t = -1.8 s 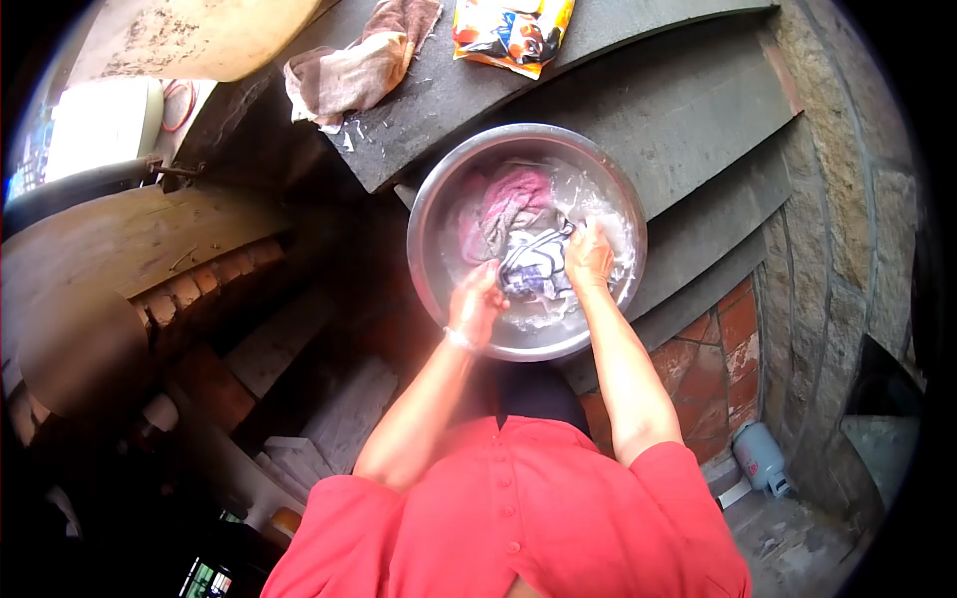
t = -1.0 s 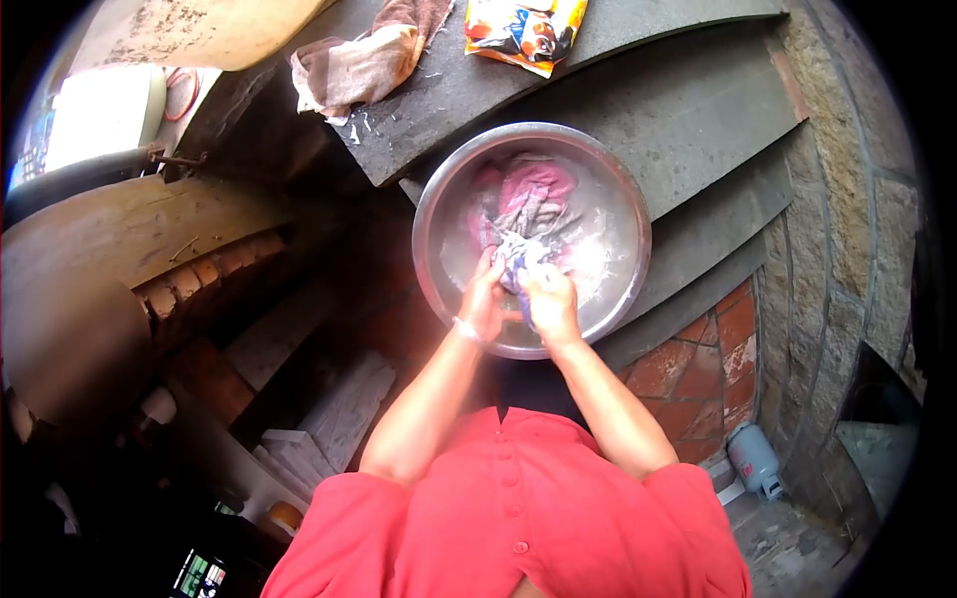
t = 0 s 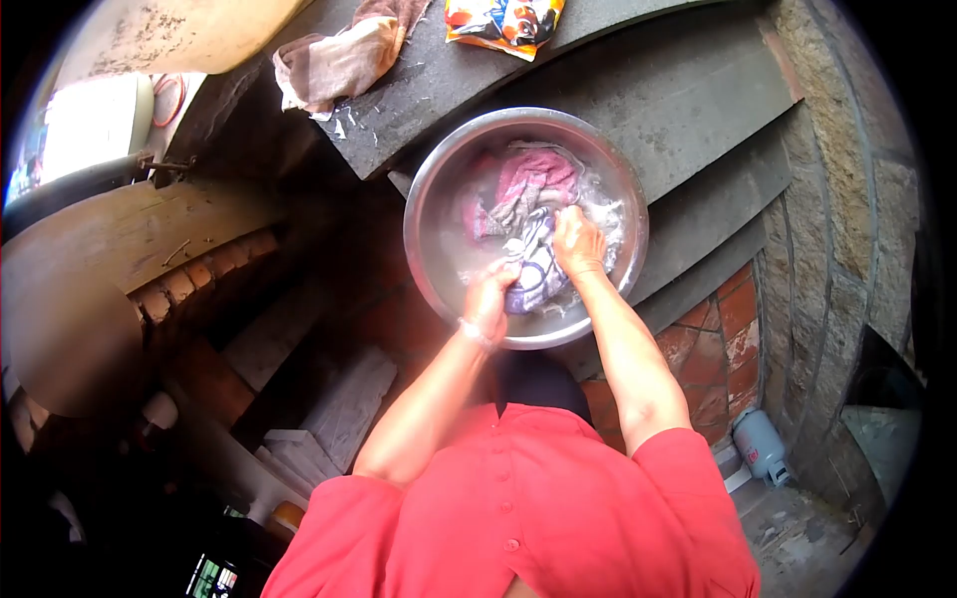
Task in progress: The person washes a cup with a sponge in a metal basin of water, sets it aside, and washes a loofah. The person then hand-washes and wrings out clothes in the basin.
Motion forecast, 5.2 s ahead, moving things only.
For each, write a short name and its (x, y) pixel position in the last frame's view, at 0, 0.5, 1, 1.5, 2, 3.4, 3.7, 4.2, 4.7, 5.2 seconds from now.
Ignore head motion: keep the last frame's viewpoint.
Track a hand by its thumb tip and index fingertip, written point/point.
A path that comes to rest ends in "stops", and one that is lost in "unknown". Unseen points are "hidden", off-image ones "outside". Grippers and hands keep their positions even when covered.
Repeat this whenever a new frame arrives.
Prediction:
blue and white striped cloth: (532, 265) (515, 273) (496, 262) (498, 270) (500, 247) (491, 264) (528, 255) (506, 238) (532, 242) (524, 267)
left hand: (517, 269)/(522, 258) (503, 258)/(516, 254) (494, 247)/(503, 236) (485, 236)/(504, 233) (483, 248)/(475, 239) (481, 239)/(489, 225) (501, 271)/(501, 254) (497, 267)/(492, 233) (475, 255)/(465, 242) (490, 323)/(500, 308)
right hand: (558, 216)/(567, 222) (522, 242)/(529, 240) (487, 284)/(491, 284) (481, 292)/(481, 291) (521, 240)/(516, 248) (482, 289)/(480, 281) (554, 203)/(565, 212) (525, 244)/(528, 228) (588, 232)/(586, 223) (589, 273)/(592, 266)

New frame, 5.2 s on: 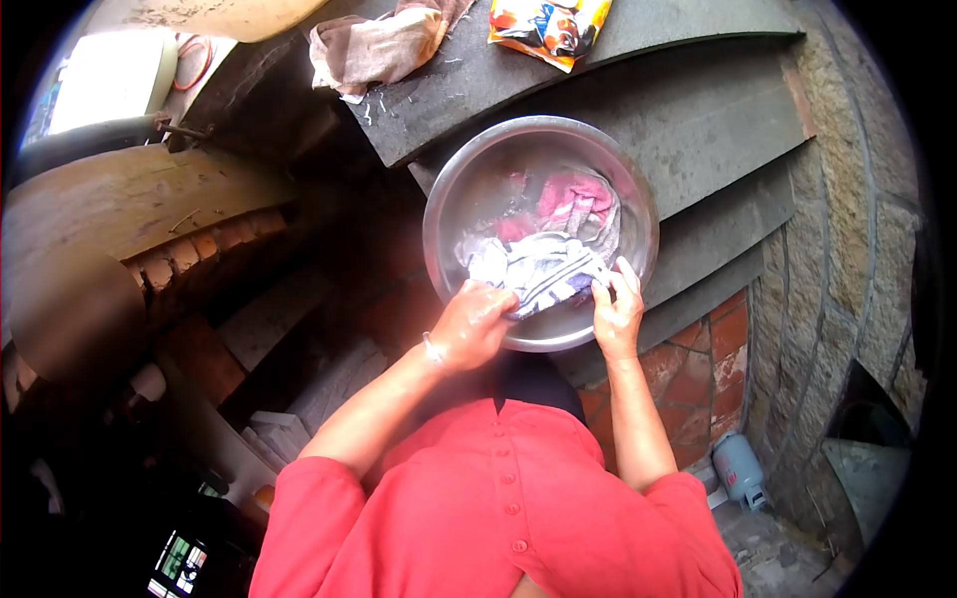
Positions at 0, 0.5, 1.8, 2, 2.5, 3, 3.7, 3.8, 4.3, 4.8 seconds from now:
blue and white striped cloth: (538, 271) (569, 308) (475, 300) (505, 288) (521, 229) (512, 224) (557, 345) (560, 350) (545, 346) (525, 289)
left hand: (501, 322)/(514, 308) (531, 378)/(539, 336) (423, 332)/(426, 286) (466, 293)/(470, 278) (509, 229)/(500, 209) (481, 206)/(482, 199) (583, 462)/(602, 450) (575, 473)/(594, 457) (556, 480)/(571, 462) (506, 220)/(517, 221)
right hand: (598, 283)/(602, 277) (660, 311)/(663, 292) (563, 364)/(562, 359) (598, 309)/(595, 304) (524, 240)/(525, 213) (557, 253)/(556, 225) (554, 264)/(523, 266) (549, 276)/(525, 271) (528, 272)/(510, 269) (570, 286)/(534, 270)

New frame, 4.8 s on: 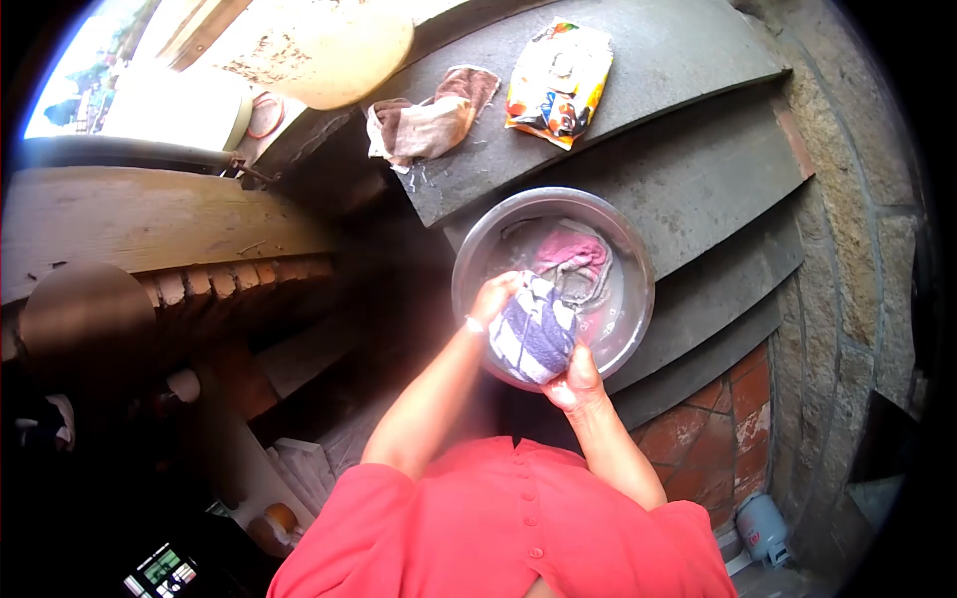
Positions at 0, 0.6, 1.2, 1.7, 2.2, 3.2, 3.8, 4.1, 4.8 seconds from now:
blue and white striped cloth: (532, 329) (538, 333) (534, 337) (569, 337) (550, 306) (513, 334) (354, 381) (256, 448) (232, 459)
brown and white towel: (429, 121) (429, 121) (429, 121) (429, 121) (429, 121) (429, 121) (429, 121) (421, 117) (540, 328)
left hand: (520, 274)/(530, 276) (548, 261)/(548, 266) (567, 292)/(551, 276) (559, 255)/(572, 275) (569, 238)/(562, 261) (517, 309)/(508, 306) (325, 389)/(319, 380) (239, 469)/(236, 465) (342, 384)/(338, 374)
right hand: (564, 321)/(536, 308) (553, 344)/(531, 326) (524, 352)/(521, 345) (597, 346)/(548, 334) (530, 335)/(535, 329) (505, 360)/(519, 309) (445, 185)/(433, 145) (437, 134)/(430, 106) (622, 283)/(606, 272)

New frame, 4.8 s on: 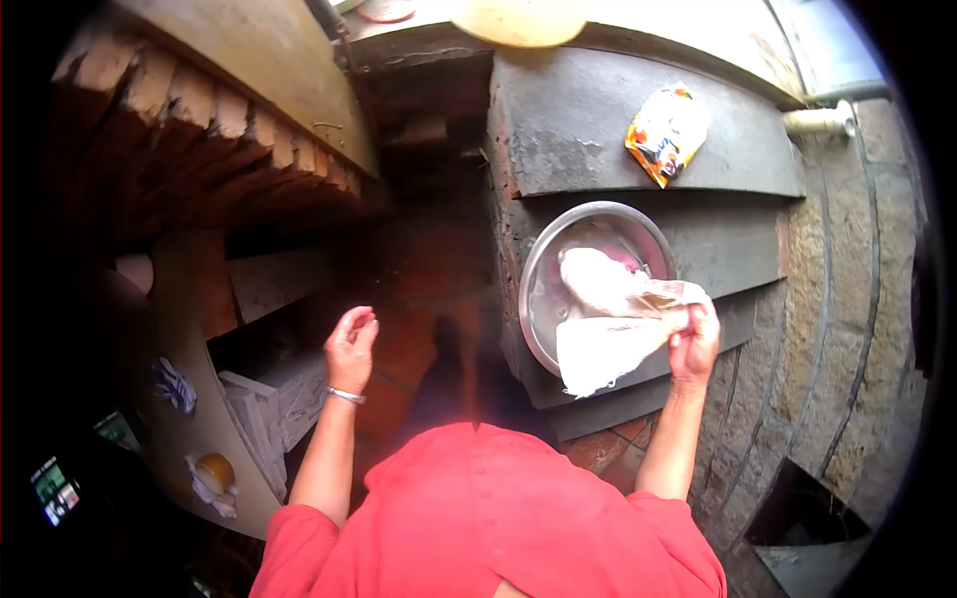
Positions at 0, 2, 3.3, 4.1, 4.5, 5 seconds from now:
brown and white towel: (616, 320) (582, 304) (579, 296) (582, 283) (577, 292) (585, 286)
left hand: (368, 324)/(366, 312) (587, 301)/(589, 301) (584, 285)/(588, 283) (576, 270)/(568, 269) (582, 282)/(589, 284) (588, 278)/(588, 274)
right hand: (699, 304)/(688, 292) (598, 289)/(599, 285) (598, 272)/(600, 278) (606, 266)/(603, 263) (593, 263)/(597, 266) (599, 280)/(592, 279)

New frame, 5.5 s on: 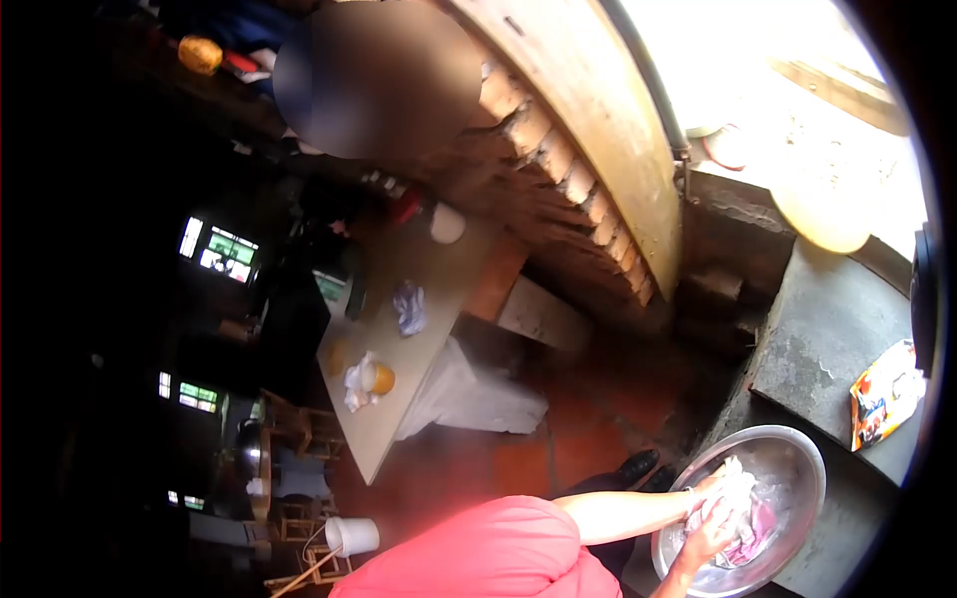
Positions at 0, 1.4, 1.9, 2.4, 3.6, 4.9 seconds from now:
left hand: (739, 490)/(734, 473) (734, 495)/(741, 495) (737, 478)/(747, 480) (738, 489)/(746, 473) (745, 472)/(755, 470) (744, 479)/(755, 479)
right hand: (728, 501)/(738, 489) (732, 499)/(736, 495) (723, 504)/(731, 498) (749, 502)/(739, 505) (744, 500)/(745, 493) (736, 502)/(745, 494)

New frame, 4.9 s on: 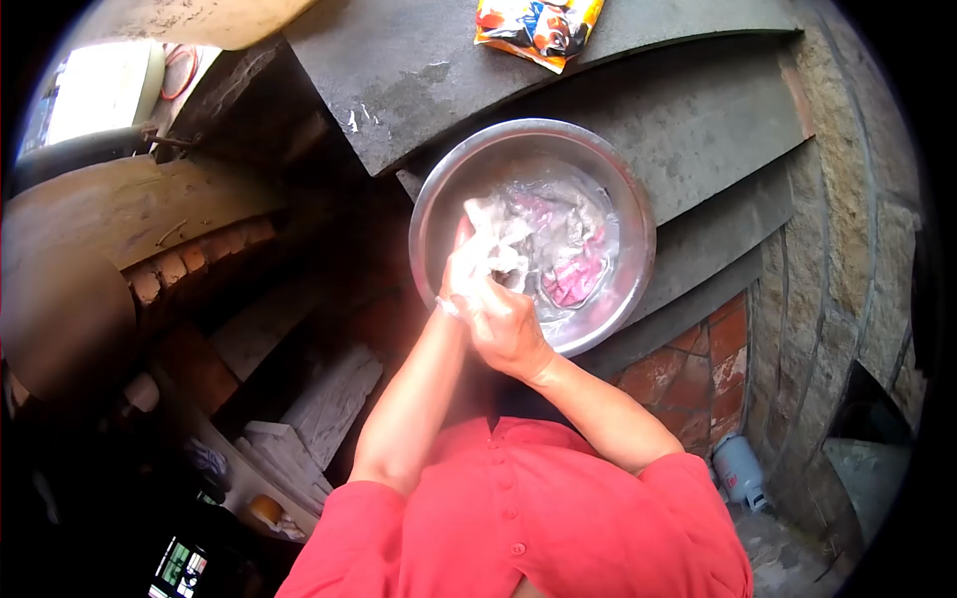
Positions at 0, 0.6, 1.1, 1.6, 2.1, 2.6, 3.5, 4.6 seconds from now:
brown and white towel: (489, 251) (489, 247) (501, 243) (516, 244) (527, 253) (513, 259) (514, 246) (504, 246)
left hand: (478, 234)/(493, 215) (475, 227)/(501, 212) (480, 231)/(482, 213) (482, 255)/(486, 240) (496, 253)/(513, 245) (496, 244)/(508, 233) (474, 243)/(464, 237) (474, 270)/(507, 272)
right hand: (477, 277)/(477, 259) (473, 278)/(471, 258) (498, 252)/(503, 236) (544, 204)/(541, 208) (547, 199)/(553, 206) (522, 210)/(530, 212) (533, 220)/(533, 218) (506, 284)/(517, 289)

